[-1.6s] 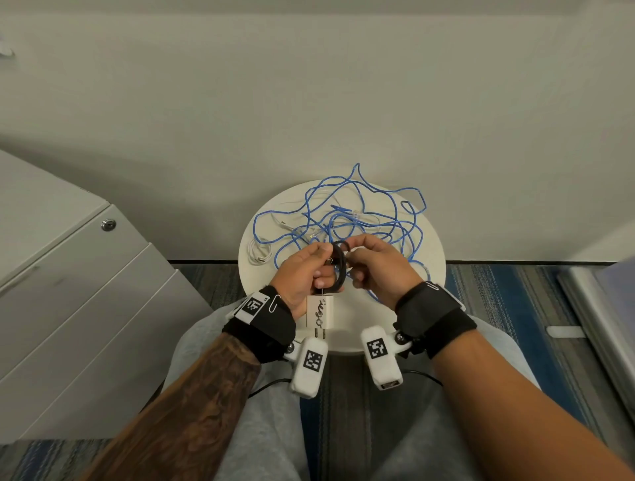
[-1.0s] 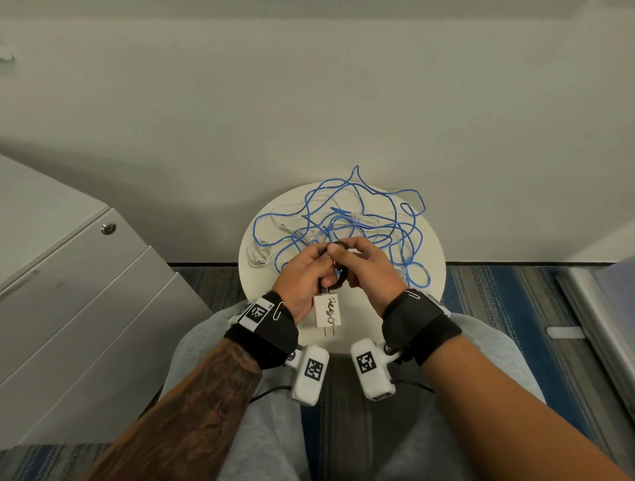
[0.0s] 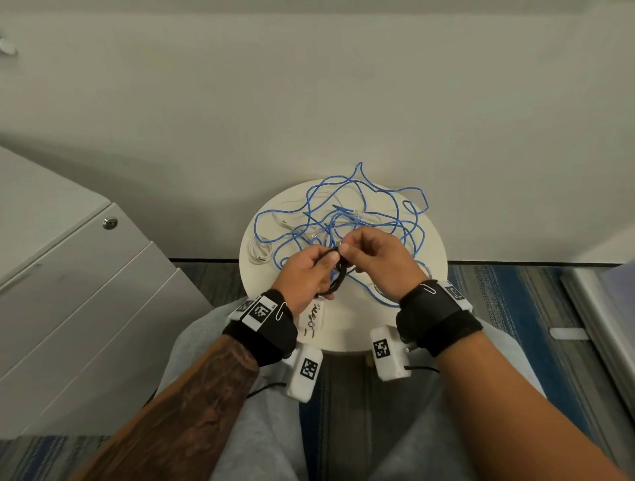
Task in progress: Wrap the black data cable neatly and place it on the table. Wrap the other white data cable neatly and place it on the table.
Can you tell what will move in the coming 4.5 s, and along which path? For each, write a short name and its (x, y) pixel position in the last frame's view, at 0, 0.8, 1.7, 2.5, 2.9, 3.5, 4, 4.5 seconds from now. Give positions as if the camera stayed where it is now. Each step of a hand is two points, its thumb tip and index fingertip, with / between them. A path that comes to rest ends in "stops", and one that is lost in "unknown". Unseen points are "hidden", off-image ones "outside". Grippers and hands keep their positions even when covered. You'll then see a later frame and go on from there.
black cable with white charger plug: (338, 275) (347, 277) (327, 262) (325, 259) (302, 246) (223, 239) (226, 213) (258, 202)
long blue data cable: (353, 217) (353, 217) (353, 217) (353, 217) (353, 217) (336, 231) (339, 222) (330, 217)
left hand: (335, 256)/(340, 259) (345, 255)/(352, 269) (321, 247)/(327, 238) (317, 241)/(327, 239) (291, 241)/(295, 234) (213, 233)/(217, 231) (217, 208)/(218, 206) (250, 196)/(253, 195)
right hand: (344, 246)/(343, 248) (365, 219)/(361, 226) (331, 245)/(337, 239) (342, 250)/(329, 238) (318, 237)/(309, 226) (277, 283)/(291, 270) (286, 223)/(286, 228) (327, 186)/(322, 195)

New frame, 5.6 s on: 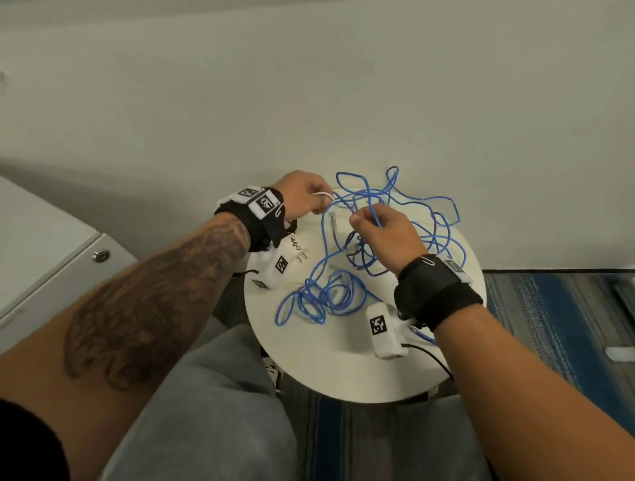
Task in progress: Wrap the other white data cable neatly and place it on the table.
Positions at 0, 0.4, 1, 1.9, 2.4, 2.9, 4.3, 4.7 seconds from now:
white USB data cable: (334, 213) (327, 204) (235, 175) (212, 25) hidden hidden hidden hidden
long blue data cable: (365, 248) (358, 253) (353, 278) (359, 281) stops
left hand: (328, 201)/(329, 202) (318, 191)/(327, 196) (273, 99)/(278, 96) (226, 69)/(233, 66) (250, 120)/(265, 99) (341, 227)/(349, 207) (355, 268)/(365, 300) (301, 219)/(315, 208)
right hand: (353, 216)/(354, 222) (343, 233)/(356, 216) (319, 251)/(336, 235) (341, 76)/(336, 88) outside (472, 17)/(441, 2) (381, 225)/(394, 228) (337, 293)/(335, 312)

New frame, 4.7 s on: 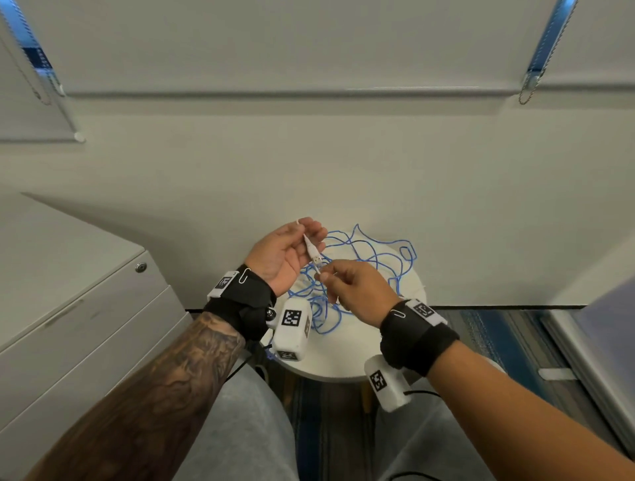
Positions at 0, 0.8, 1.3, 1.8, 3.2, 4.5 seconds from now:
white USB data cable: (315, 254) (335, 248) (312, 251) (331, 250) (324, 250) (322, 250)
left hand: (303, 229)/(311, 222) (328, 255)/(344, 255) (307, 236)/(311, 230) (329, 245)/(340, 248) (321, 243)/(330, 243) (320, 238)/(323, 249)
right hand: (323, 273)/(321, 285) (344, 232)/(344, 237) (324, 274)/(324, 285) (340, 233)/(339, 236) (333, 235)/(329, 240) (336, 230)/(335, 231)

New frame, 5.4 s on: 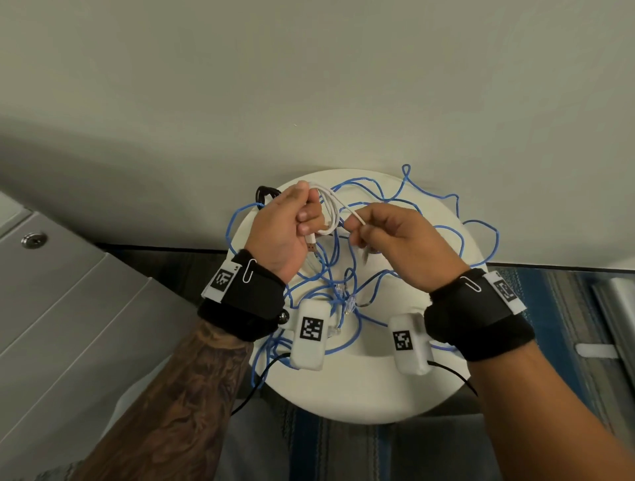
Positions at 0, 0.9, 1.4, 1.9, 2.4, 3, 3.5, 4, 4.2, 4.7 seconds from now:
white USB data cable: (326, 210) (342, 219) (350, 212) (354, 229) (354, 249) (347, 220) (347, 218) (349, 232) (350, 230) (345, 236)
left hand: (303, 187)/(314, 201) (324, 193)/(333, 209) (330, 199)/(344, 216) (356, 222)/(359, 214) (358, 222)/(363, 229) (333, 205)/(348, 206) (333, 206)/(350, 207) (341, 207)/(358, 209) (346, 210)/(356, 207) (355, 214)/(362, 217)
right hand: (363, 229)/(346, 231) (362, 212)/(357, 198) (336, 218)/(346, 197) (363, 205)/(359, 206) (399, 176)/(388, 187) (375, 219)/(367, 213) (341, 230)/(345, 198) (356, 202)/(363, 213) (362, 200)/(367, 213) (358, 204)/(357, 206)

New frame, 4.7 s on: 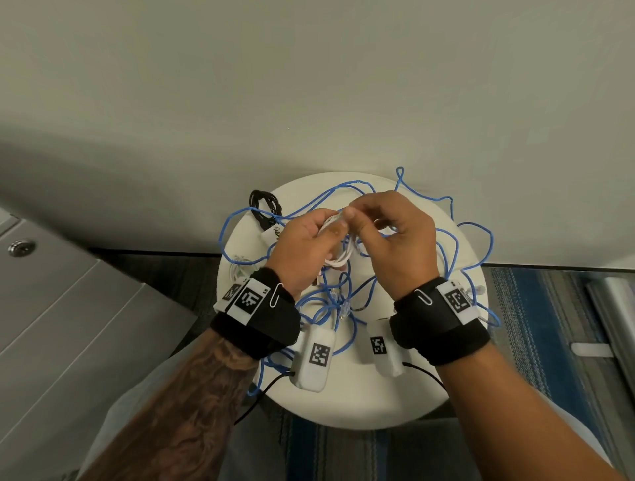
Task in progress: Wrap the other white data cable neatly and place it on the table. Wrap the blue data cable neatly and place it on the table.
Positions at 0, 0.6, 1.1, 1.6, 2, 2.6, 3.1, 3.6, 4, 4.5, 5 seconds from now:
white USB data cable: (338, 241) (335, 243) (343, 235) (345, 234) (344, 230) (215, 208) (190, 241) (244, 236) (244, 258) stops
long blue data cable: (343, 281) (343, 281) (343, 281) (343, 281) (343, 281) (345, 294) (358, 263) (343, 281) (345, 290) (341, 325) (334, 306)
left hand: (348, 218)/(355, 221) (345, 221)/(350, 228) (334, 216)/(347, 225) (339, 219)/(351, 202) (330, 208)/(337, 209) (196, 188)/(195, 184) (179, 224)/(179, 221) (236, 224)/(240, 223) (267, 203)/(270, 212) (331, 295)/(320, 271) (313, 274)/(320, 289)
right hand: (351, 209)/(350, 210) (362, 203)/(356, 208) (372, 196)/(370, 203) (347, 209)/(333, 230) (355, 212)/(350, 219) (276, 231)/(279, 229) (276, 237)/(275, 244) (307, 243)/(296, 254) (329, 232)/(300, 247) (313, 180)/(284, 182) (353, 290)/(354, 290)

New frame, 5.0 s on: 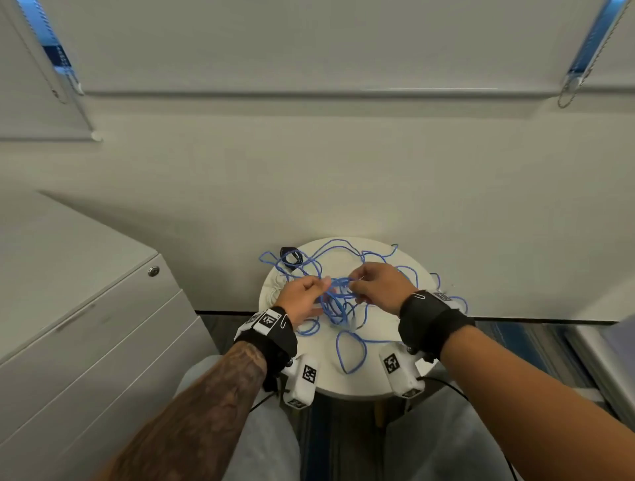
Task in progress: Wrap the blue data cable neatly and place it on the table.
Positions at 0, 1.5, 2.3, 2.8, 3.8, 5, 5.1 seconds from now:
long blue data cable: (340, 295) (354, 292) (370, 285) (378, 286) (363, 284) (389, 305) (392, 310)
left hand: (328, 277)/(331, 287) (314, 232)/(313, 238) (342, 247)/(345, 248) (345, 251)/(337, 257) (320, 255)/(330, 270) (377, 260)/(363, 234) (386, 266)/(368, 252)
right hand: (351, 284)/(351, 286) (379, 233)/(388, 239) (410, 154)/(393, 179) (447, 111)/(426, 143) (443, 141)/(432, 164) (445, 188)/(445, 209) (444, 191)/(444, 213)

